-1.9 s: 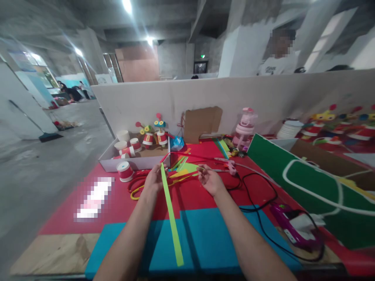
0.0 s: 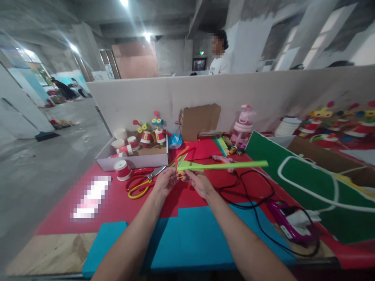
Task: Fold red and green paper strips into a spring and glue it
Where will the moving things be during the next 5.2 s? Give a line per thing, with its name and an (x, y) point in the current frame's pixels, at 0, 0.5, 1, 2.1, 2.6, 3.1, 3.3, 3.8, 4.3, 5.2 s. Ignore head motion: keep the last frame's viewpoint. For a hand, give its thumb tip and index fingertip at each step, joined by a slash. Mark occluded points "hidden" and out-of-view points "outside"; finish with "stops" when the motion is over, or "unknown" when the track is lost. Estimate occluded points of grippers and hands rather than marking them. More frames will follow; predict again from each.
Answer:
long green paper strip: (223, 165) (207, 164) (221, 178) (147, 171) (149, 168) (150, 169) (150, 169) (158, 144) (210, 157) (204, 161)
long red paper strip: (180, 154) (179, 159) (182, 161) (185, 161) (187, 161) (187, 161) (190, 158) (199, 164) (210, 168) (208, 170)
left hand: (176, 169)/(175, 170) (183, 173)/(180, 174) (185, 177)/(182, 177) (185, 174)/(183, 176) (186, 176)/(184, 177) (187, 175)/(183, 177) (187, 176)/(184, 177) (178, 166)/(179, 171) (185, 174)/(186, 172) (182, 172)/(183, 173)
right hand: (185, 172)/(184, 172) (186, 172)/(189, 172) (184, 176)/(186, 174) (184, 174)/(185, 174) (184, 175)/(187, 175) (186, 171)/(188, 173) (188, 168)/(189, 172) (190, 165)/(192, 169) (191, 166)/(191, 169) (186, 170)/(187, 169)

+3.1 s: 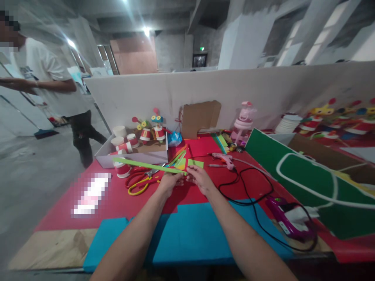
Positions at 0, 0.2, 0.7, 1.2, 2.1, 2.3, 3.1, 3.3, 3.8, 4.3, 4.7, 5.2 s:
long green paper strip: (150, 166) (150, 166) (158, 141) (210, 154) (204, 158) (205, 160) (197, 163) (196, 167) (203, 168) (189, 165) (188, 166) (182, 169)
long red paper strip: (187, 158) (190, 155) (199, 161) (210, 165) (207, 167) (208, 169) hidden hidden hidden hidden hidden hidden
left hand: (186, 172)/(183, 174) (187, 173)/(183, 174) (177, 163)/(179, 168) (185, 171)/(186, 169) (182, 169)/(182, 170) (181, 169)/(183, 169) (177, 168)/(179, 169) (181, 170)/(183, 171) (181, 171)/(183, 172) (180, 173)/(181, 168) (180, 173)/(183, 168) (155, 158)/(157, 156)
right hand: (186, 168)/(187, 170) (188, 166)/(189, 169) (190, 163)/(191, 166) (191, 163)/(191, 166) (186, 167)/(187, 166) (187, 166)/(188, 165) (190, 168)/(190, 166) (187, 171)/(185, 170) (188, 170)/(185, 172) (189, 172)/(187, 168) (189, 171)/(187, 169) (193, 171)/(190, 169)

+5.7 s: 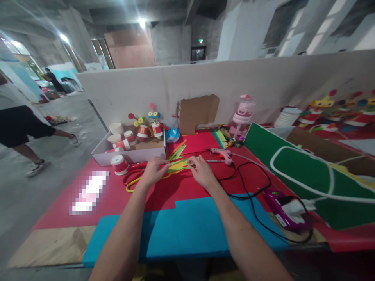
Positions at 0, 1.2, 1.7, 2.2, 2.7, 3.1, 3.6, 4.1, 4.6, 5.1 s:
long green paper strip: (180, 162) (197, 159) (171, 141) (138, 147) (147, 150) (155, 151) (170, 149) (170, 150) (181, 148) (186, 149)
long red paper strip: (193, 155) (193, 170) (191, 153) (184, 145) (186, 149) (198, 154) (201, 154) (201, 163) (220, 177) (145, 164)
left hand: (171, 166)/(171, 166) (182, 174)/(180, 177) (160, 156)/(159, 159) (156, 153)/(153, 155) (164, 156)/(161, 156) (175, 161)/(175, 162) (180, 167)/(177, 169) (180, 170)/(177, 171) (184, 170)/(182, 168) (178, 163)/(178, 168)
right hand: (191, 167)/(187, 165) (193, 156)/(195, 163) (219, 147)/(214, 149) (182, 163)/(180, 165) (182, 166)/(181, 166) (183, 164)/(185, 165) (183, 166)/(184, 166) (180, 169)/(182, 169) (183, 164)/(184, 165) (182, 164)/(183, 165)

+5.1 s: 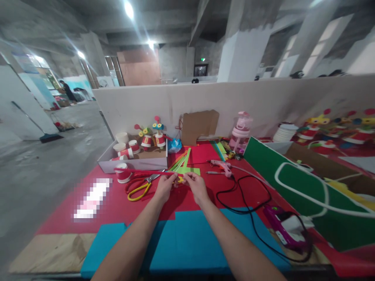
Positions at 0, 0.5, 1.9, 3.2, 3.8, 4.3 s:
long green paper strip: (187, 160) (185, 162) (218, 178) (145, 170) (160, 157) (164, 158)
long red paper strip: (148, 173) (147, 170) (168, 158) (170, 157) (195, 164) (198, 168)
left hand: (179, 174)/(179, 178) (182, 178)/(180, 181) (181, 179)/(178, 181) (181, 178)/(178, 181) (183, 179)/(180, 181) (182, 181)/(180, 182)

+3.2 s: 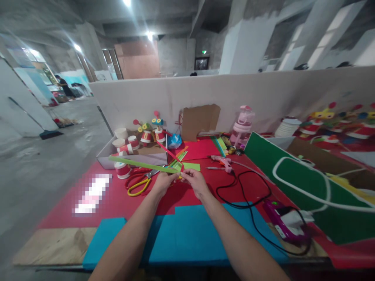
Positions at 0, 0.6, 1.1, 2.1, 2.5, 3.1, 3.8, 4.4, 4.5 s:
long green paper strip: (145, 165) (159, 152) (164, 154) (179, 153) (183, 155) (183, 157) (190, 154) (200, 158) (209, 157)
long red paper strip: (170, 153) (195, 159) (198, 163) (208, 211) (160, 158) (147, 168) (147, 167) (164, 156) (164, 156)

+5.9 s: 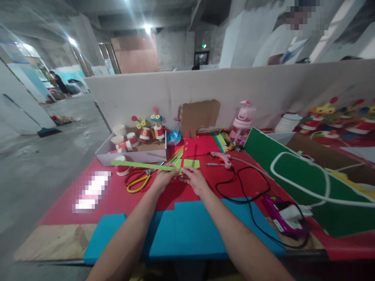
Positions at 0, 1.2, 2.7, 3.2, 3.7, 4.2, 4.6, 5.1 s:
long green paper strip: (145, 165) (148, 161) (167, 143) (178, 149) (184, 142) (184, 147) (189, 137) (192, 142)
long red paper strip: (183, 156) (186, 156) (193, 185) (154, 169) (150, 167) (150, 161) (152, 160) (153, 157)

